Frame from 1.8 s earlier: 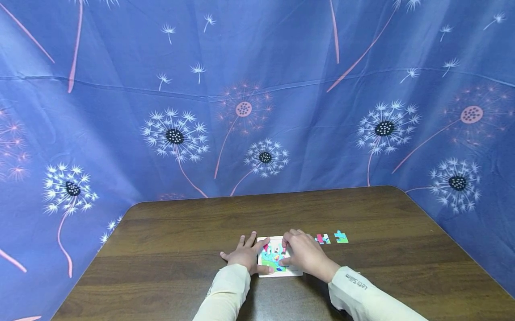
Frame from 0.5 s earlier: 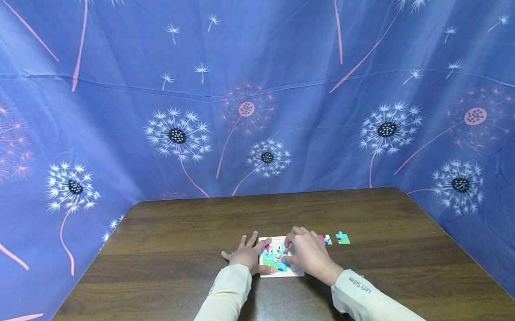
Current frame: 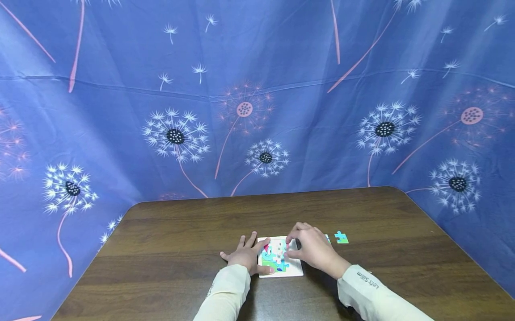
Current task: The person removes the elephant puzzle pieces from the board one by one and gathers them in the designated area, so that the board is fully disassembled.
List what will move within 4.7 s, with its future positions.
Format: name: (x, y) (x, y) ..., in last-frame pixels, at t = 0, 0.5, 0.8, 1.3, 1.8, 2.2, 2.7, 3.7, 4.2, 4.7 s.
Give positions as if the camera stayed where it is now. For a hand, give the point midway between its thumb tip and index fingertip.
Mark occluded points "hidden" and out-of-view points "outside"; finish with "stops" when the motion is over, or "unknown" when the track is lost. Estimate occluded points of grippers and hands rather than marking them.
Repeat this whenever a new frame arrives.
blue and white multicolored center puzzle piece: (283, 251) (295, 254) (305, 252) (321, 252) (328, 254) (328, 255) (329, 255) hidden hidden (330, 255)
right hand: (291, 254) (302, 256) (313, 256) (329, 256) (336, 259) (337, 260) (338, 261) (309, 259) (292, 267) (287, 269)

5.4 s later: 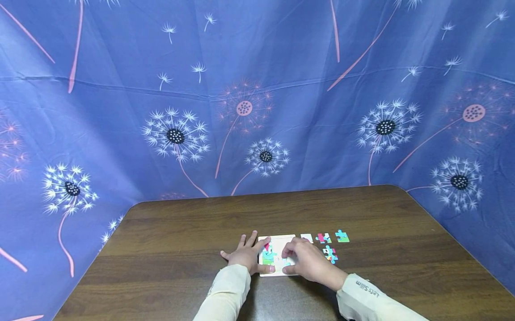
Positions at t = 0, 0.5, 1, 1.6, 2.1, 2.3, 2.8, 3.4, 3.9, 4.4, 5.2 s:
green and blue puzzle piece with dark blue spot: (282, 263) (283, 261) (285, 259) (288, 257) (307, 252) (315, 251) (331, 252) (343, 252) (347, 252) stops
right hand: (290, 271) (293, 266) (292, 264) (297, 262) (314, 257) (322, 256) (339, 257) (351, 256) (355, 257) (356, 258) (347, 251)

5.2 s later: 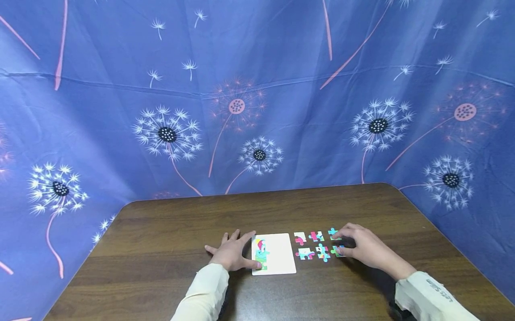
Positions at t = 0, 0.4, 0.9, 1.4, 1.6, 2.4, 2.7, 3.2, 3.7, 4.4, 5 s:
yellow and red corner puzzle piece: (262, 244) (262, 244) (262, 244) (262, 244) (262, 244) (261, 244) (261, 245) (262, 244) (265, 245) (264, 246) (275, 250)
right hand: (339, 249) (313, 244) (292, 247) (278, 250) (273, 251) (269, 252) (269, 252) (271, 253) (271, 251) (271, 250) (284, 253)

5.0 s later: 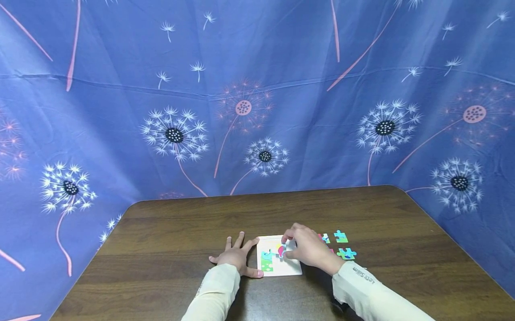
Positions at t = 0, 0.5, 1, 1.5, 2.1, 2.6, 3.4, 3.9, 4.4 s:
yellow and red corner puzzle piece: (281, 251) (295, 255) (309, 262) (315, 272) stops
right hand: (289, 254) (303, 259) (317, 269) (323, 278) (321, 272) (304, 255) (282, 258) (275, 259) (273, 260)

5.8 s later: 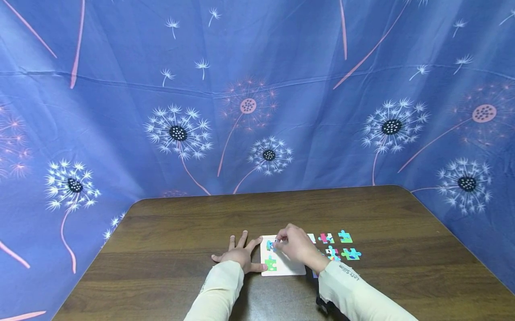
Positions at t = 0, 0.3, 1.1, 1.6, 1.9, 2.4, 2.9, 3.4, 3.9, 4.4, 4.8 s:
light blue and white edge puzzle piece: (273, 245) (276, 249) (279, 249) (285, 249) (292, 250) (309, 252) (327, 257) (339, 267) (341, 273) stops
right hand: (280, 250) (283, 252) (285, 254) (291, 253) (298, 254) (314, 255) (332, 262) (344, 273) (347, 279) (346, 274) (331, 265)

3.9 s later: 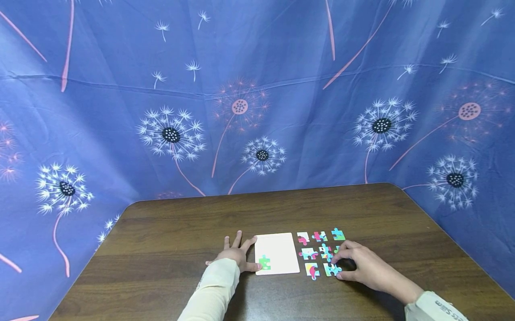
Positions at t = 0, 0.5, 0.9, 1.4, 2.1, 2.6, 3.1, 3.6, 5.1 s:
green corner puzzle piece: (265, 263) (265, 263) (265, 263) (265, 263) (265, 263) (265, 263) (264, 263) (265, 263) (276, 255)
right hand: (340, 276) (338, 270) (324, 262) (302, 258) (282, 261) (274, 265) (269, 266) (270, 266) (285, 262)

